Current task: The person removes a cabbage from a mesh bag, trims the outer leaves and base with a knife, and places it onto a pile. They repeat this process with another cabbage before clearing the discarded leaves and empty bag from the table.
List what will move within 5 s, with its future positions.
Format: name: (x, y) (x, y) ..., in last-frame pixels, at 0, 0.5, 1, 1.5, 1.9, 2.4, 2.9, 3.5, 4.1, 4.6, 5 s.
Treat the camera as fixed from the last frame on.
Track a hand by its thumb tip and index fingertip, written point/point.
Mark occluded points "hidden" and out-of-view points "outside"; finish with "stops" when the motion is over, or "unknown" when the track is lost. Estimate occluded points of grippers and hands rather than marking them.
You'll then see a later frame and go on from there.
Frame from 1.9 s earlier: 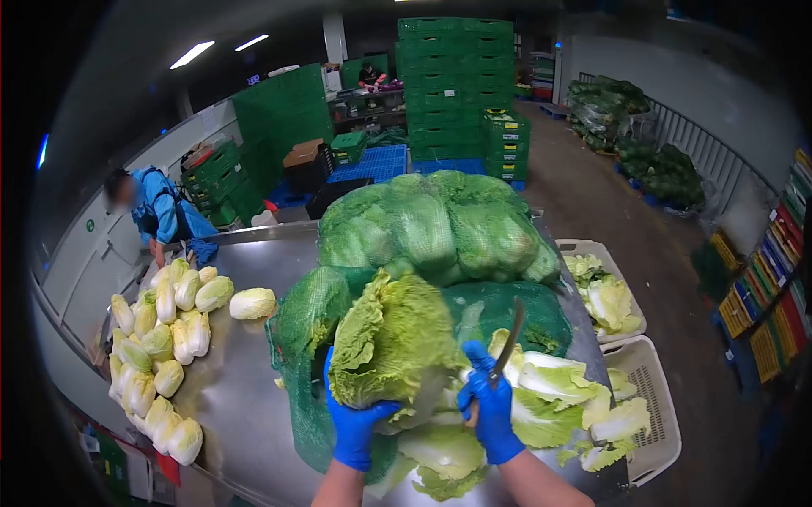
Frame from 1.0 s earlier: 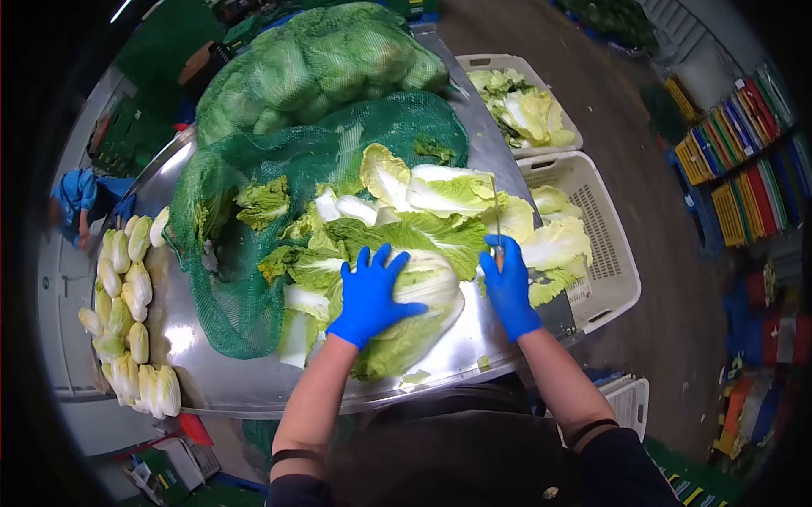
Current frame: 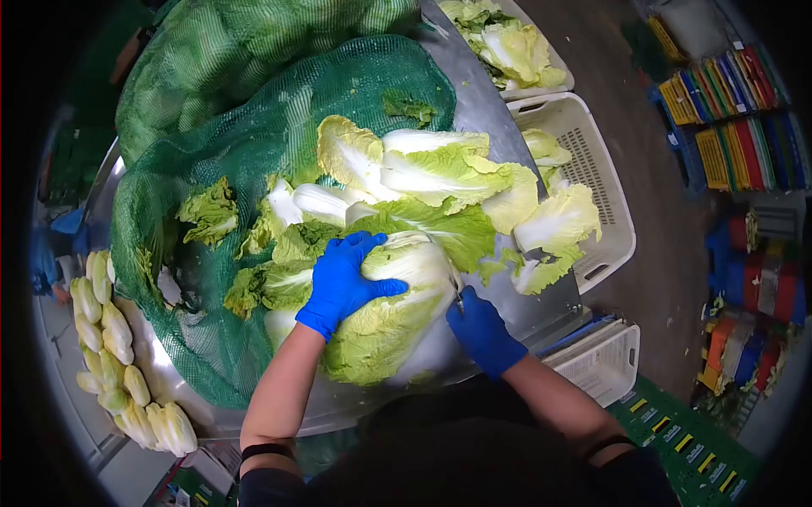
napa cabbage: (387, 304) (410, 329) (420, 349) (436, 362) (406, 365) (411, 349) (422, 345) (424, 364) (366, 399) (404, 361) (405, 341)
curved knife: (455, 286) (464, 291) hidden hidden hidden (439, 293) (448, 279) (447, 308) (456, 316) (461, 321) (465, 325)
bunch of loose cabbage leaves: hidden hidden hidden hidden (476, 268) (491, 274) (491, 274) (491, 274) (471, 229) (519, 144) (557, 194)
left hand: (402, 288)/(380, 237) (409, 329)/(382, 274) (423, 324)/(394, 279) (442, 392)/(367, 328) (406, 367)/(336, 316) (326, 329)/(272, 309) (459, 378)/(392, 304) (429, 399)/(406, 313) (314, 397)/(329, 358) (436, 379)/(367, 331) (444, 338)/(411, 306)
right hand: (450, 306)/(458, 299) (466, 313)/(465, 288) (469, 323)/(473, 312) (492, 346)/(479, 312) (508, 260)/(511, 240) (430, 365)/(441, 285) (438, 342)/(439, 293) (448, 368)/(438, 317) (438, 300)/(437, 297) (564, 212)/(572, 203) (471, 342)/(473, 335)

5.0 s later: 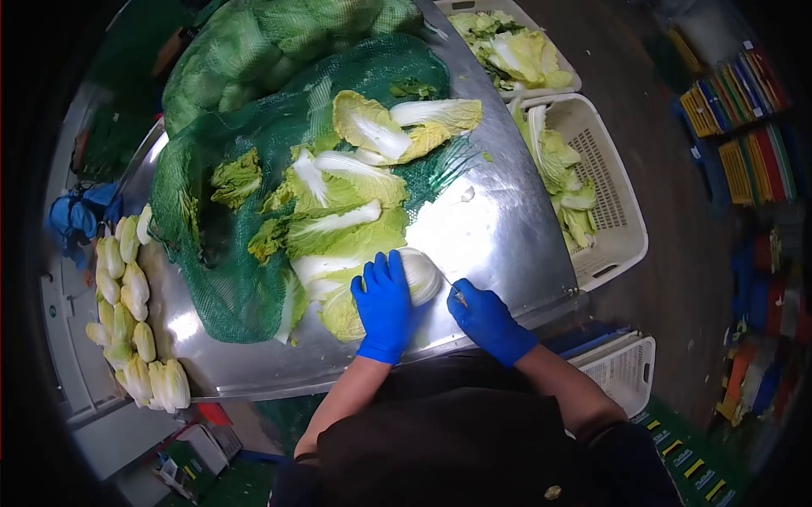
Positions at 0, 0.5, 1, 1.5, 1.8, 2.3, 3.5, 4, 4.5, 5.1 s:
napa cabbage: (387, 289) (390, 287) (385, 284) (397, 302) (401, 308) (395, 297) (428, 293) (371, 270) (296, 288) (317, 276)
curved knife: (447, 281) (445, 281) (455, 290) (423, 246) (423, 245) (421, 244) hidden (481, 282) hidden hidden
left hand: (427, 295)/(393, 252) (420, 290)/(395, 252) (422, 291)/(378, 247) (412, 324)/(368, 258) (413, 324)/(382, 266) (376, 286)/(377, 250) (360, 283)/(355, 274) (365, 287)/(333, 230) (233, 309)/(251, 252) (219, 307)/(249, 250)
right hand: (451, 298)/(456, 294) (452, 299)/(458, 294) (468, 316)/(471, 310) (414, 288)/(412, 261) (431, 253)/(432, 228) (409, 302)/(419, 261) (437, 286)/(440, 260) (478, 293)/(474, 279) (457, 243)/(457, 231) (394, 362)/(385, 270)

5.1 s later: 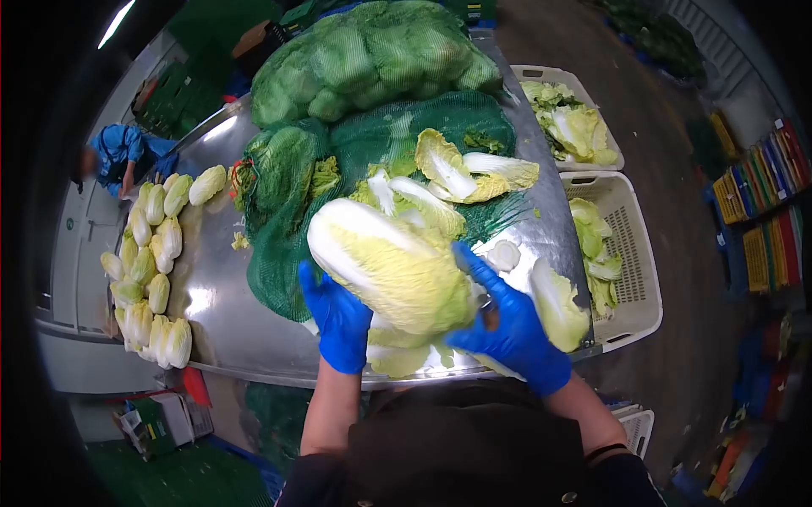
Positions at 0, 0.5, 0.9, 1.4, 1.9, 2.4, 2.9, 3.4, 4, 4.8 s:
napa cabbage: (390, 267) (394, 282) (419, 303) (417, 308) (407, 286) (414, 298) (414, 280) (413, 281) (426, 290) (410, 294)
curved knife: hidden (471, 272) (448, 275) (453, 252) (452, 264) (451, 276) (472, 264) (493, 253) (432, 294) (471, 270)
left hand: (294, 265)/(332, 230) (340, 274)/(374, 248) (390, 298)/(409, 270) (400, 321)/(402, 274) (323, 291)/(368, 258) (376, 285)/(402, 274) (337, 292)/(389, 261) (362, 263)/(393, 241) (389, 270)/(413, 258) (351, 273)/(394, 247)
right hand: (451, 342)/(461, 267) (448, 321)/(450, 294) (446, 304)/(453, 271) (446, 315)/(454, 287) (450, 347)/(467, 282) (461, 336)/(466, 326) (460, 319)/(474, 263) (465, 309)/(479, 271) (452, 332)/(463, 313) (451, 335)/(454, 284)

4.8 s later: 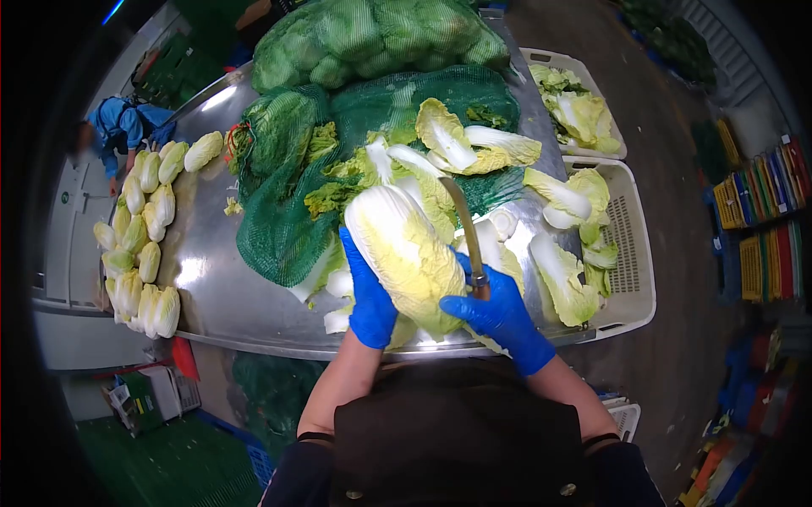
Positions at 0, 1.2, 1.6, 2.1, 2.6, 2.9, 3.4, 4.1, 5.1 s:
napa cabbage: (403, 259) (389, 263) (396, 263) (401, 267) (396, 263) (364, 256) (219, 275) (145, 261) (149, 260)
curved knife: (468, 234) (474, 242) (466, 240) (479, 220) (459, 216) (387, 257) (399, 237) (360, 227) (492, 234)
bunch of pale cabbage leaves: hidden (529, 253) (529, 253) (529, 253) (529, 253) (529, 253) (529, 253) (529, 253) (576, 244)
left hand: (343, 234)/(389, 211) (335, 248)/(371, 227) (341, 251)/(374, 229) (342, 252)/(375, 229) (336, 251)/(372, 227) (280, 258)/(306, 228) (173, 290)/(182, 268) (128, 250)/(133, 243) (272, 120)/(257, 110)
right hand: (444, 301)/(449, 249) (442, 296)/(448, 287) (431, 304)/(430, 291) (441, 304)/(446, 296) (429, 303)/(425, 290) (381, 315)/(387, 315) (383, 286)/(393, 288) (348, 275)/(356, 272) (576, 237)/(573, 242)

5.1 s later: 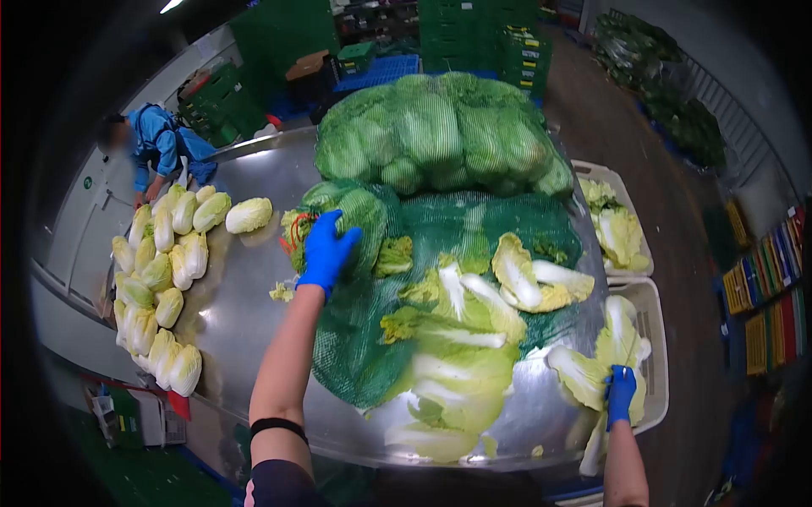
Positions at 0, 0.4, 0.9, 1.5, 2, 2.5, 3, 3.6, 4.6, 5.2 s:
napa cabbage: hidden hidden (390, 251) (543, 376) (536, 395) (522, 394) (520, 387) (523, 382) (533, 399) (538, 404)
curved knife: (551, 369) (583, 368) (585, 368) (582, 369) (580, 370) (571, 396) (567, 400) hidden (567, 380) (545, 366)
open green mesh bag: (400, 273) (403, 262) (360, 253) (378, 295) (393, 302) stops
left hand: (356, 230)/(338, 212) (339, 193)/(328, 194) (195, 130)/(210, 118) (263, 253)/(248, 233) (566, 407)/(529, 366) (541, 407)/(532, 357) (538, 398)/(529, 354) (538, 392)/(535, 356) (478, 376)/(470, 359) (552, 422)/(546, 372)
right hand: (616, 367)/(613, 371) (569, 386)/(566, 390) (572, 386)/(567, 391) (594, 361)/(603, 344) (562, 395)/(565, 384) (570, 409)/(573, 401) (565, 404)/(567, 402) (548, 386)/(552, 374) (549, 402)/(558, 367) (549, 400)/(545, 366)

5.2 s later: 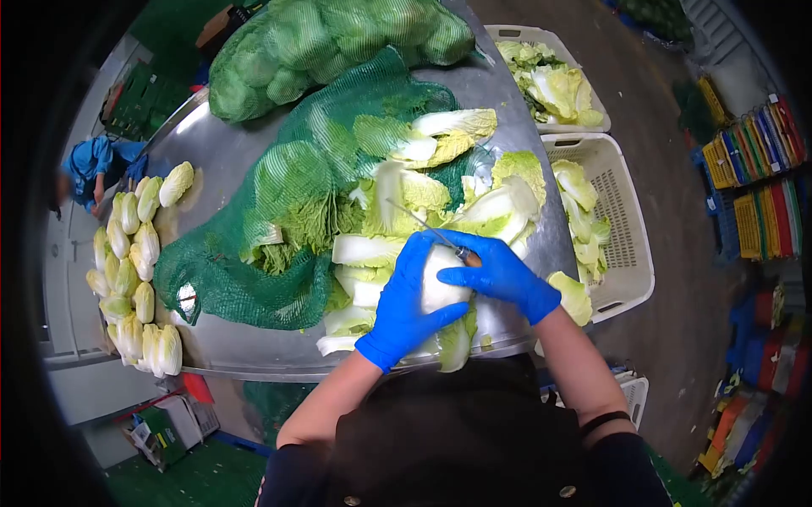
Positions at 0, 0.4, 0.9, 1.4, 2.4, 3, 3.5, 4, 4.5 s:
napa cabbage: (440, 281) (435, 282) (444, 273) (410, 246) (426, 279) (424, 262) (415, 258) (416, 272) (425, 272)
curved knife: (431, 231) (485, 217) (473, 252) (516, 220) (562, 186) (415, 242) (419, 251) (423, 261) (435, 255)
left hand: (459, 304)/(427, 237) (456, 307)/(423, 243) (444, 317)/(435, 230) (385, 264)/(399, 209) (374, 253)/(410, 244) (406, 249)/(400, 214) (330, 245)/(388, 220) (356, 246)/(399, 226) (410, 262)/(405, 231)
right hand: (442, 274)/(438, 232) (475, 259)/(480, 239) (451, 288)/(458, 238) (501, 238)/(503, 210) (514, 222)/(509, 226) (443, 284)/(467, 211) (460, 295)/(481, 220) (443, 312)/(459, 269) (449, 301)/(466, 265)

